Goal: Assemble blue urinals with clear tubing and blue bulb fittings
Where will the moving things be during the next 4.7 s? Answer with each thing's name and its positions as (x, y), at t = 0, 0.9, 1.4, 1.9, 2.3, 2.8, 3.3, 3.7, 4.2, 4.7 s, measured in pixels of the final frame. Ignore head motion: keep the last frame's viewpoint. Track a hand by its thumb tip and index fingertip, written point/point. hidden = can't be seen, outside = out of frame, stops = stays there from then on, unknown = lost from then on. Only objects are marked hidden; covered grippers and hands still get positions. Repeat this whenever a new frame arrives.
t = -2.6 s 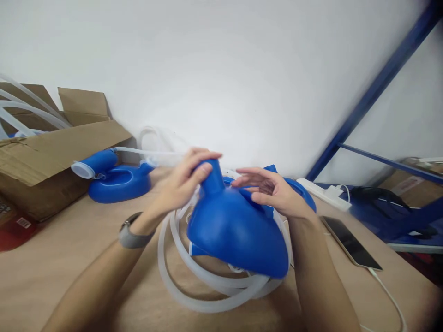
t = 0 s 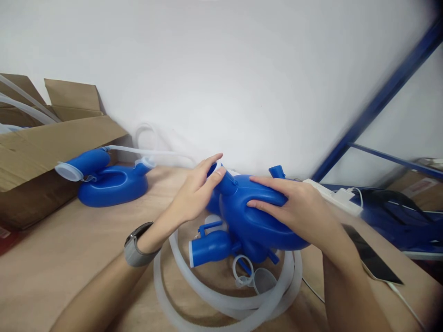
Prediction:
blue urinal jug: (267, 212) (269, 197) (274, 190) (263, 196) (276, 197) (334, 235) (350, 241) (340, 233) (338, 228) (317, 236)
white plastic ring: (217, 169) (193, 194) hidden hidden hidden (269, 181) (285, 188) (283, 177) (283, 173) (243, 188)
clear corrugated tube with cap: (201, 328) (201, 328) (201, 328) (201, 328) (201, 328) (201, 328) (200, 325) (205, 315) outside outside
left hand: (226, 169)/(224, 154) (197, 145)/(212, 159) (187, 141)/(206, 153) (227, 192)/(238, 169) (241, 203)/(238, 166) (192, 205)/(196, 196) (189, 208)/(196, 200) (196, 175)/(192, 177) (184, 160)/(187, 153) (213, 166)/(215, 149)
right hand: (251, 195)/(248, 177) (249, 205)/(235, 191) (245, 211)/(229, 196) (241, 212)/(234, 196) (258, 209)/(251, 192) (318, 207)/(312, 190) (332, 204)/(327, 202) (324, 206)/(318, 195) (324, 197)/(320, 189) (298, 211)/(286, 192)

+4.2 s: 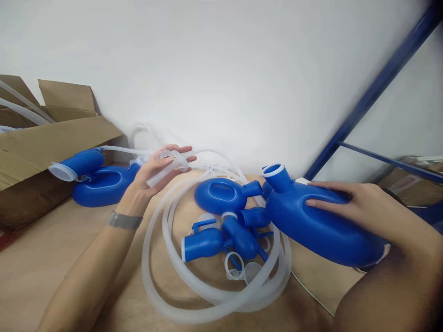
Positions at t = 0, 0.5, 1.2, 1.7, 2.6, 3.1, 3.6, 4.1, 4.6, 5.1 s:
blue urinal jug: (322, 221) (300, 228) (277, 216) (269, 204) (273, 207) (276, 213) (279, 219) (274, 234) (265, 242) (263, 236)
white plastic ring: (273, 171) (234, 185) hidden hidden hidden hidden hidden hidden hidden hidden
clear corrugated tube with cap: hidden hidden hidden hidden (125, 319) (155, 303) (159, 307) (161, 306) (156, 306) (154, 307)
left hand: (176, 158)/(179, 152) (202, 164)/(205, 148) (228, 190)/(221, 155) (221, 186)/(224, 157) (230, 193)/(219, 165) (242, 222)/(234, 200) (237, 202)/(232, 201) (233, 201)/(233, 203) (227, 204)/(231, 207) (224, 198)/(229, 202)
right hand: (309, 193)/(307, 186) (283, 205)/(274, 188) (259, 198)/(252, 180) (257, 198)/(252, 180) (260, 200)/(251, 186) unknown

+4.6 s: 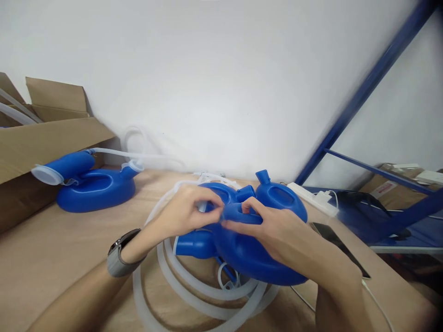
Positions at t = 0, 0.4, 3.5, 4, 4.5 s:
blue urinal jug: (258, 247) (253, 241) (337, 264) (336, 270) (338, 263)
clear corrugated tube with cap: (147, 318) (147, 318) hidden hidden (162, 289)
right hand: (264, 223)/(223, 221) (263, 225)/(221, 220) (336, 225)/(331, 214) (321, 225)/(319, 216) (257, 233)/(248, 211)

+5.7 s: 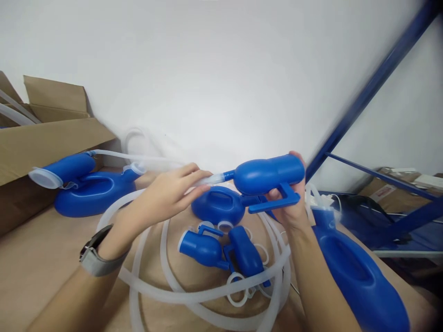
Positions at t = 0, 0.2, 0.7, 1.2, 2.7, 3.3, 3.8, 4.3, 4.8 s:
clear corrugated tube with cap: (183, 298) (183, 299) (181, 297) (108, 326) (185, 301) (187, 312) (182, 311) (177, 316) (188, 313)
blue bulb fitting with handle: (269, 175) (262, 180) (267, 186) (274, 193) (327, 168) (311, 177) (278, 202) (277, 198) (269, 202)
metal wire hose clamp: hidden hidden hidden hidden (212, 168) (214, 177) (223, 187) (224, 185) (223, 182)
left hand: (207, 184)/(208, 176) (208, 185)/(205, 184) (216, 183)/(205, 204) (226, 183)/(205, 208) (216, 168)/(226, 174) (227, 178)/(218, 195) (239, 194)/(223, 217) (240, 189)/(229, 213) (230, 180)/(224, 204)
right hand: (269, 189)/(289, 153) (258, 198)/(280, 159) unknown

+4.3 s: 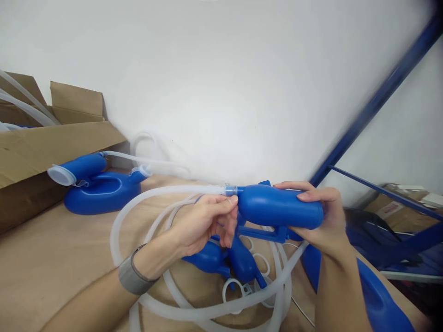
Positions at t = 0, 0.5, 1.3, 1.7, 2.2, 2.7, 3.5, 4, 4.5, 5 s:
clear corrugated tube with cap: (183, 314) (193, 314) (186, 313) outside outside outside outside (221, 330) (220, 330) (228, 326)
blue bulb fitting with handle: (280, 207) (272, 212) (270, 211) (228, 206) (200, 176) (202, 182) (221, 203) (225, 200) (225, 204) (236, 220)
white plastic ring: hidden hidden hidden hidden hidden hidden (257, 201) (257, 199) (258, 204) (272, 219)
left hand: (246, 196)/(234, 218) (236, 187)/(228, 210) (224, 186)/(221, 184) (222, 226)/(228, 179) (205, 195)/(200, 159) (204, 201)/(202, 166) (212, 217)/(222, 183) (217, 216)/(225, 180) (218, 222)/(227, 183) (228, 246)/(242, 200)
right hand: (284, 220)/(300, 203) (278, 220)/(283, 213) (271, 225)/(284, 200) (236, 217)/(240, 181) (227, 232)/(225, 234) (247, 229)/(240, 230) (254, 214)/(251, 206) (248, 215)/(248, 181) (248, 221)/(251, 187) (244, 223)/(246, 182)

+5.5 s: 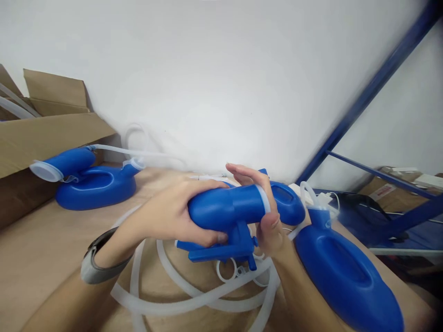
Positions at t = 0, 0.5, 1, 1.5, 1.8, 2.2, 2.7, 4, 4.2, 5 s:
clear corrugated tube with cap: (173, 307) (159, 305) (155, 312) (156, 314) (162, 316) (167, 315) (185, 312) (198, 311) (204, 311) (209, 311)
blue bulb fitting with handle: (227, 207) (210, 183) (180, 159) (183, 165) (200, 182) (214, 193) (221, 205) (235, 202) (235, 194) (228, 200)
white plastic ring: (264, 200) (239, 182) (206, 153) (210, 160) (227, 179) (242, 189) hidden hidden hidden hidden
clear lid with tether: hidden hidden hidden (222, 194) (241, 181) (247, 189) (259, 207) (268, 194) (267, 186) (259, 193)
left hand: (225, 235)/(234, 192) (202, 195)/(210, 162) (183, 178)/(180, 142) (188, 184)/(185, 148) (199, 199)/(203, 164) (210, 210)/(216, 171) (216, 228)/(225, 187) (237, 221)/(232, 181) (230, 209)/(236, 180) (229, 220)/(233, 181)
right hand: (270, 219)/(235, 168) (241, 182)/(219, 169) (204, 228)/(197, 225) (221, 202)/(214, 181) (240, 196)/(240, 171) (233, 202)/(234, 174) (232, 234)/(233, 187) (264, 228)/(249, 155) (271, 188)/(245, 158) (258, 183)/(237, 186)

